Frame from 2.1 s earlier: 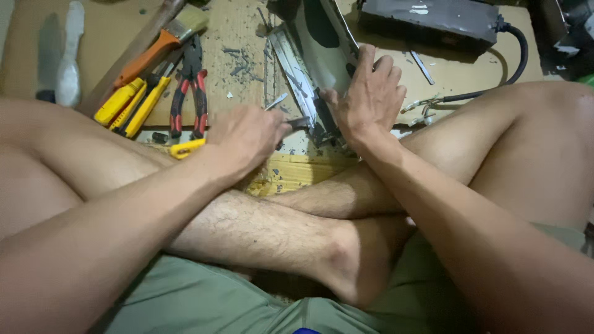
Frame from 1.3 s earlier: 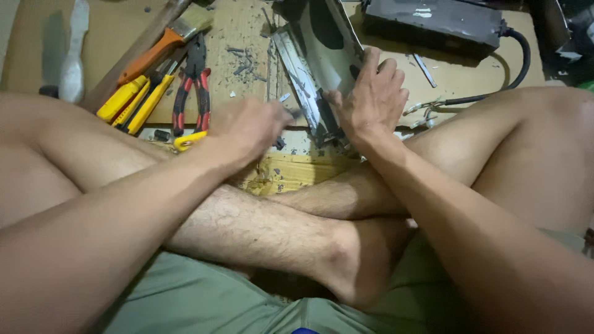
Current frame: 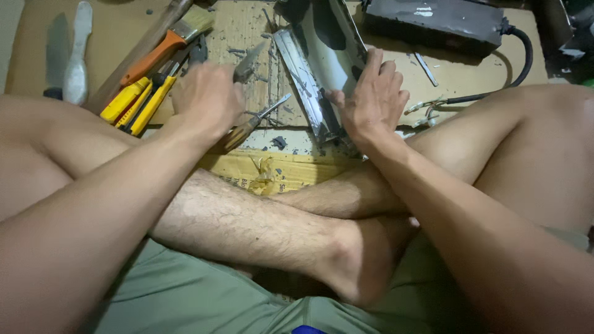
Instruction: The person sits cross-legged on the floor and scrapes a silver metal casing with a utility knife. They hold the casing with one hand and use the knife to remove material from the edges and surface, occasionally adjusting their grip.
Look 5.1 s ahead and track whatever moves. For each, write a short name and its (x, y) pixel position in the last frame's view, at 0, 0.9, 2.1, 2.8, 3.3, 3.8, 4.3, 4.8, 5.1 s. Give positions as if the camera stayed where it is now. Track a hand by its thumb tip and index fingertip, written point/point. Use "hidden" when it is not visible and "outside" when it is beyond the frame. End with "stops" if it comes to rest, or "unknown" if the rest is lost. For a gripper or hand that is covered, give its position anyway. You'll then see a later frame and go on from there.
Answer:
yellow-handled paring knife: (221, 95) (269, 83) stops
yellow and black utility knife: (148, 102) (148, 102) (159, 72) (241, 123) (239, 119) (234, 117) stops
left hand: (238, 87)/(231, 93) (205, 72)/(207, 77) (186, 63)/(183, 62) (285, 95)/(266, 130) (293, 98)/(262, 126) (290, 100)/(256, 124) (295, 98)/(264, 127) (291, 92)/(261, 124) (295, 101)/(261, 128)
right hand: (329, 91)/(371, 56) (329, 94)/(372, 55) (331, 99)/(370, 55) (328, 92)/(362, 49) (326, 92)/(360, 49) (329, 90)/(362, 50) stops

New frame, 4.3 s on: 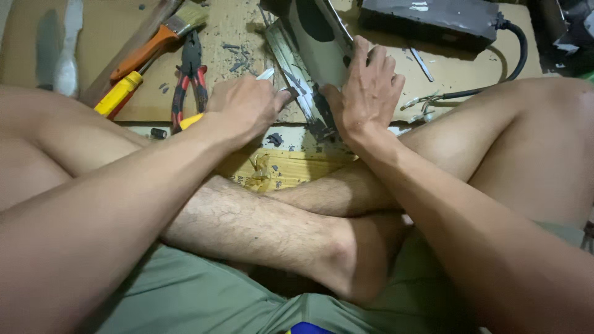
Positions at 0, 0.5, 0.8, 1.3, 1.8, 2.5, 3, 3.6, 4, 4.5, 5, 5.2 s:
silver metal casing: (315, 59) (315, 59) (314, 60) (315, 60) (315, 61) (302, 75) (301, 75) (295, 68) (287, 71) (292, 67) (314, 50) (311, 43)
yellow and black utility knife: (232, 110) (232, 107) (230, 108) (230, 107) (231, 109) (216, 105) (202, 105) (200, 106) (190, 95) (212, 112) (218, 120) (213, 115)
left hand: (291, 92)/(260, 122) (286, 86)/(257, 118) (290, 95)/(257, 123) (291, 88)/(255, 119) (295, 94)/(260, 123) (275, 97)/(247, 119) (265, 100)/(237, 116) (263, 104)/(240, 118) (256, 89)/(236, 97) (269, 101)/(260, 100) (258, 117)/(256, 115) (255, 112)/(267, 63)
right hand: (324, 85)/(359, 42) (326, 87)/(360, 43) (325, 85)/(359, 46) (326, 86)/(362, 45) (331, 90)/(362, 48) (322, 110)/(345, 62) (320, 110)/(346, 64) (309, 103)/(335, 62) (306, 105)/(326, 61) (308, 95)/(332, 47) (346, 54)/(345, 49) (350, 61)/(353, 42)

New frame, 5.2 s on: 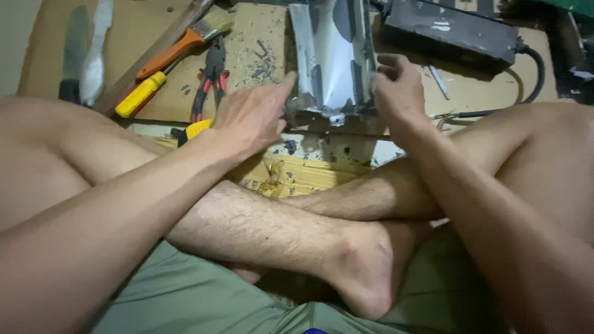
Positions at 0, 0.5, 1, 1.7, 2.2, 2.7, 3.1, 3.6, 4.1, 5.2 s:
silver metal casing: (332, 56) (328, 35) (321, 16) (321, 16) (321, 16) (321, 16) (321, 16) (319, 32) (324, 59) (356, 50)
yellow and black utility knife: (237, 122) (252, 102) (247, 115) (247, 111) (235, 121) (237, 116) (241, 111) (241, 108) (237, 107) (300, 108)
left hand: (275, 121)/(290, 73) (282, 105)/(283, 98) (271, 121)/(275, 122) (276, 122)/(279, 115) (263, 116)/(266, 120) (265, 119)/(265, 123) (281, 121)/(272, 105) (284, 94)/(275, 115) (280, 91)/(270, 101) (341, 111)/(323, 111)
right hand: (372, 77)/(375, 59) (359, 99)/(372, 87) (371, 127)/(364, 96) (352, 141)/(339, 92) (356, 123)/(345, 87) (339, 122)/(343, 90) (379, 64)/(397, 60) (328, 77)/(356, 49) (340, 91)/(369, 71) outside

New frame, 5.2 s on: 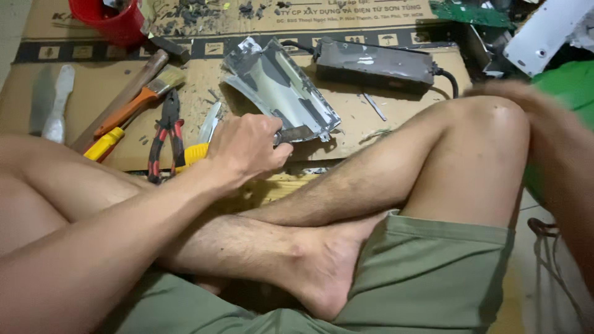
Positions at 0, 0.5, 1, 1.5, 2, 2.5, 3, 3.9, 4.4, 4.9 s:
silver metal casing: (280, 93) (280, 93) (280, 93) (280, 93) (301, 101) (286, 90) (292, 100) (295, 93) (294, 92) (295, 86)
yellow and black utility knife: (241, 146) (272, 146) (262, 142) (229, 148) (226, 138) (231, 147) (231, 153) (215, 143) (226, 147) (233, 151)
left hand: (279, 144)/(264, 147) (312, 148)/(295, 141) (303, 141)/(286, 141) (256, 147)/(251, 146) (271, 126)/(263, 137) (272, 135)/(265, 146) (271, 137)/(263, 150) (269, 130)/(249, 146) (276, 130)/(259, 148) (282, 135)/(264, 152)

